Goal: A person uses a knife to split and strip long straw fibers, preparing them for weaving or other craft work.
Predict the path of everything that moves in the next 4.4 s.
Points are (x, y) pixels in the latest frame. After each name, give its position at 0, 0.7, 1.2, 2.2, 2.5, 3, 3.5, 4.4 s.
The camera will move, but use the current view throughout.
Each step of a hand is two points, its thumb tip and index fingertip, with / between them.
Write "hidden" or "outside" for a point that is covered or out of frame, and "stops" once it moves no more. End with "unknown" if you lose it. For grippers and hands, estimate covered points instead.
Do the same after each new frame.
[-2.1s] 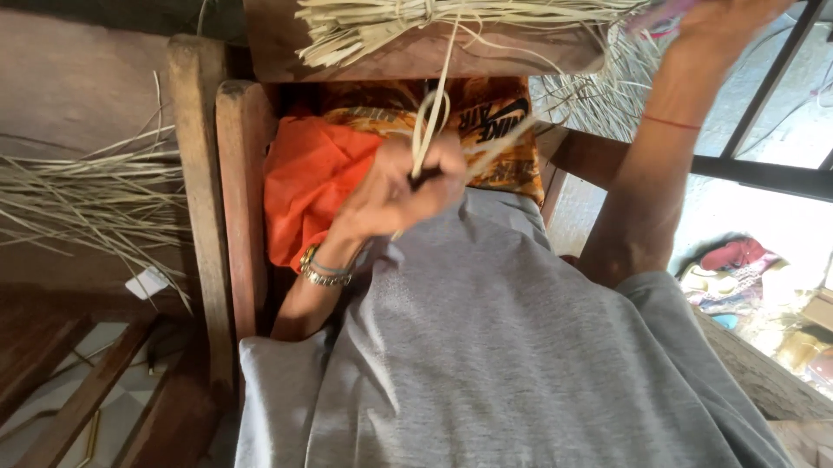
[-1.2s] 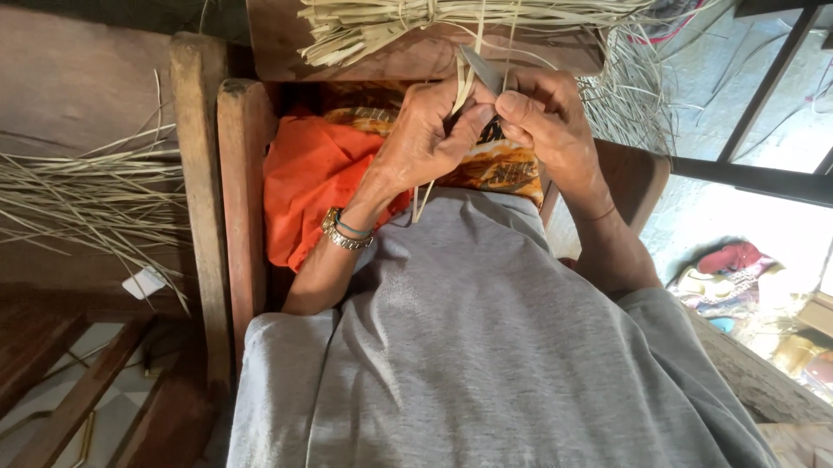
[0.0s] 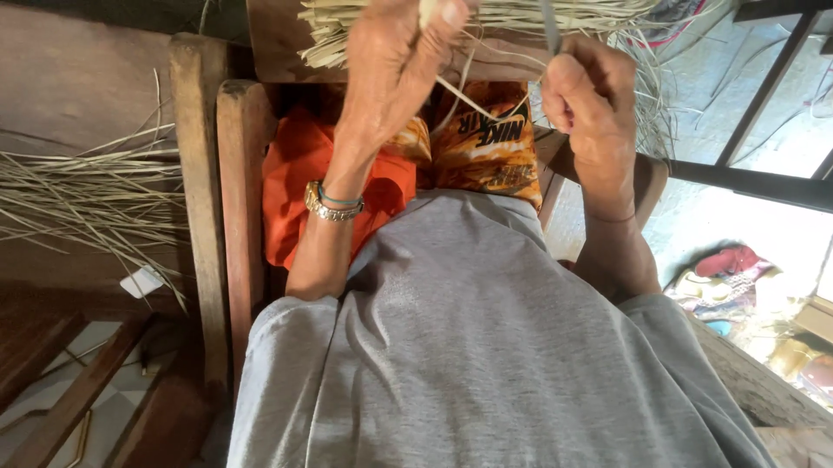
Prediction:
knife with purple handle: (554, 58) (522, 64) (545, 84) (733, 62) (566, 92) (543, 102) (551, 135) (563, 125)
long pale straw strip: (440, 65) (482, 80) (476, 118) (452, 113) (480, 117) (497, 90) (504, 76) (516, 82)
left hand: (454, 13)/(414, 62) (520, 82)/(513, 106) (503, 145)/(493, 147) (477, 124)/(472, 137) (506, 127)/(500, 138) (523, 84)/(525, 82) (531, 69)/(528, 72) (541, 83)/(545, 84)
right hand: (561, 64)/(554, 101) (519, 63)/(520, 102) (554, 99)/(547, 123) (707, 67)/(722, 50) (529, 95)/(512, 107) (514, 103)/(515, 121) (515, 127)/(518, 154) (544, 105)/(533, 126)

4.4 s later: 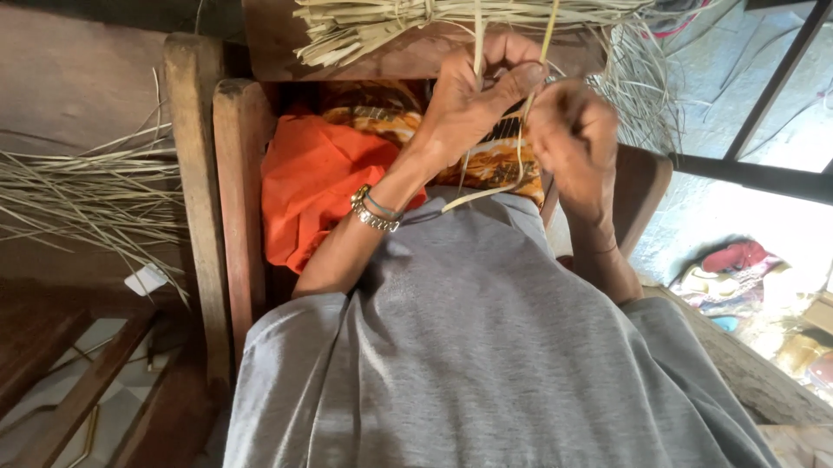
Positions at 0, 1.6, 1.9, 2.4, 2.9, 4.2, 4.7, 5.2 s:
knife with purple handle: (562, 120) hidden (613, 79) (565, 82) (577, 57) hidden (543, 95) (538, 102)
long pale straw strip: (514, 75) (455, 163) (468, 131) (480, 136) (484, 148) (460, 179) (480, 122) (485, 99)
left hand: (539, 77)/(543, 78) (468, 170)/(470, 178) (481, 136)/(472, 148) (489, 138)/(484, 145) (482, 156)/(474, 166) (476, 186)/(470, 197) (494, 119)/(493, 117) (499, 85)/(499, 99)

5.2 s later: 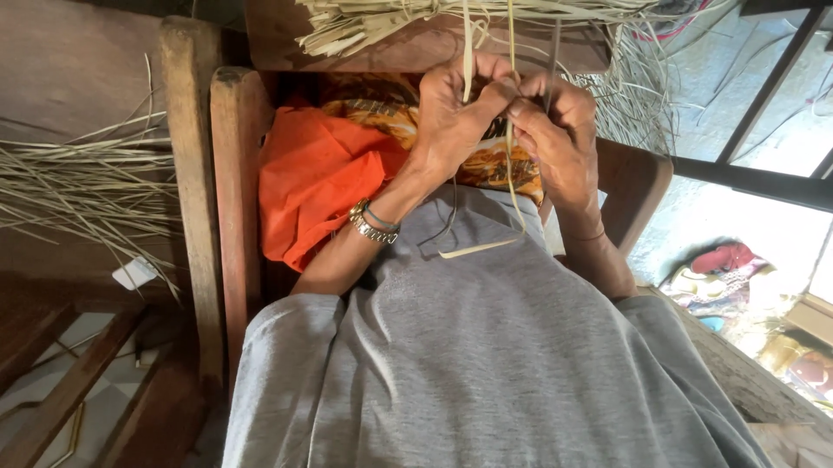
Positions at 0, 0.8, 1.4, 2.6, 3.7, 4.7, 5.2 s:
knife with purple handle: (548, 99) (555, 147) (611, 105) (599, 56) (609, 50) (580, 72) (726, 27)
long pale straw strip: (495, 94) (491, 44) (536, 111) (514, 131) (465, 104) (454, 105) (405, 104)
left hand: (509, 80)/(509, 94) outside/(470, 23) (562, 124)/(556, 108) (524, 127)/(513, 146) (481, 104)/(488, 107) (466, 100)/(464, 119) (415, 96)/(411, 111)
right hand: (513, 102)/(516, 118) (514, 154)/(514, 174) (568, 98)/(560, 114) (560, 63)/(563, 70) (587, 55)/(583, 70) (586, 74)/(579, 110) (761, 7)/(708, 65)

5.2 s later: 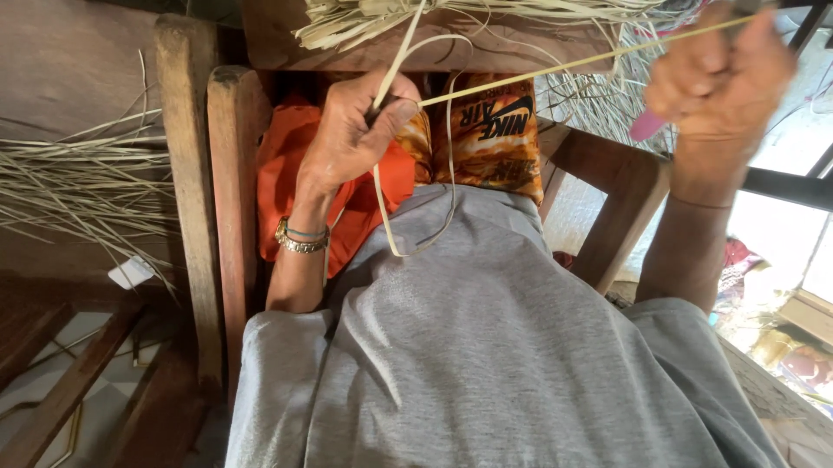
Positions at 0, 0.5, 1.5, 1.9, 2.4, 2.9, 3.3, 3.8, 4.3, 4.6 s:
knife with purple handle: (729, 32) (638, 76) (542, 112) (538, 165) (629, 101) (518, 57) (519, 91) (546, 108) (696, 50) (744, 44)
long pale straw strip: (404, 107) (423, 93) (489, 78) (495, 52) (467, 77) (484, 87) (506, 102) (519, 138) (456, 85) (407, 44)
left hand: (414, 99)/(410, 114) (430, 96)/(435, 112) (510, 78)/(510, 82) (506, 39)/(503, 46) (486, 41)/(484, 40) (491, 110)/(492, 118) (506, 121)/(491, 136) (509, 149)/(494, 190) (347, 114)/(334, 150) (187, 66)/(185, 103)
right hand: (765, 13)/(710, 71) (642, 48)/(619, 93) (506, 103)/(523, 128) (504, 154)/(521, 179) (601, 118)/(608, 110) (499, 75)/(513, 67) (504, 100)/(516, 112) (550, 124)/(543, 152) (720, 54)/(668, 98) (776, 38)/(721, 81)

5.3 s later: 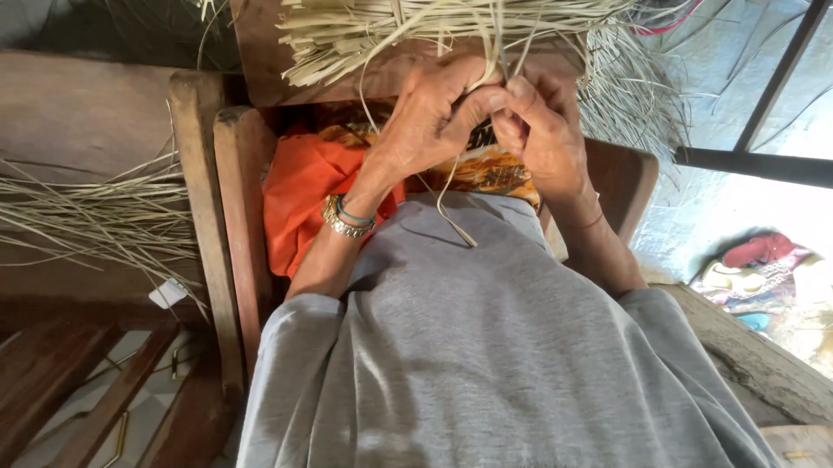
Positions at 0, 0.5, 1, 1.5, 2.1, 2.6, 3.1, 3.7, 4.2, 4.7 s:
knife with purple handle: (508, 81) (652, 57) (595, 88) (540, 78) (594, 86) (734, 113) (582, 100) (578, 135) hidden hidden
long pale straw strip: (495, 72) (420, 51) (414, 84) (502, 79) (446, 72) (408, 54) (459, 89) (516, 136) (564, 104) (465, 79)
left hand: (505, 88)/(484, 106) (365, 44)/(364, 63) (444, 41)/outside (541, 100)/(536, 123) (437, 70)/(437, 76) (372, 43)/(358, 65) (452, 118)/(463, 85) (511, 185)/(507, 186) (432, 121)/(430, 128) (416, 92)/(420, 102)
right hand: (512, 86)/(504, 112) (675, 60)/(637, 95) (616, 64)/(595, 110) (538, 85)/(542, 118) (609, 94)/(580, 117) (740, 117)/(717, 163) (548, 103)/(508, 101) (527, 144)/(528, 145) unknown

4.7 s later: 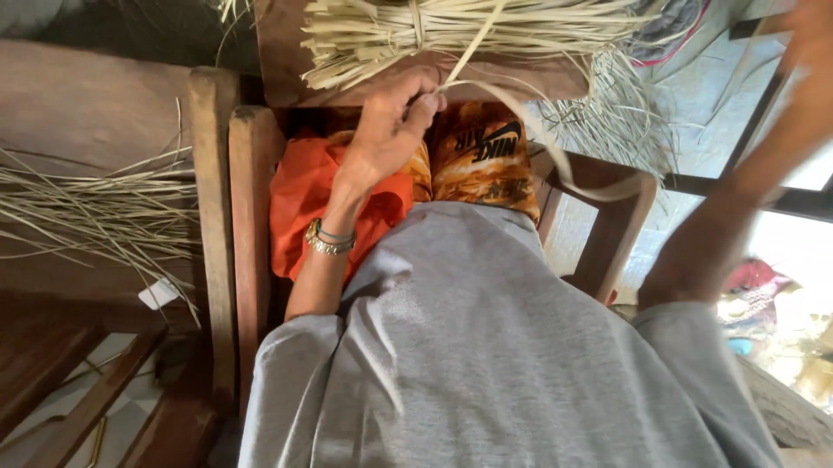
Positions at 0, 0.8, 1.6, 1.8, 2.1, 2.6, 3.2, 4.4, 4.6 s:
knife with purple handle: hidden (679, 116) (562, 135) (664, 96) (795, 51) (622, 15) (638, 96) (590, 84) (603, 68)
long pale straw strip: (475, 86) (519, 95) (527, 84) (574, 105) (547, 56) (447, 39) (454, 38) (509, 109) (516, 79)
left hand: (427, 96)/(431, 105) (439, 68)/(435, 74) (463, 101)/(483, 107) (486, 136)/(494, 149) (411, 100)/(438, 112) (422, 74)/(433, 92) (430, 70)/(439, 92) (442, 137)/(443, 160) (446, 123)/(442, 148)
right hand: outside (667, 133)/(627, 101) (532, 122)/(503, 110) (655, 72)/(608, 72) (788, 30)/(761, 48) (594, 21)/(606, 39) (618, 95)/(622, 113) (568, 66)/(567, 107) (575, 57)/(567, 78)

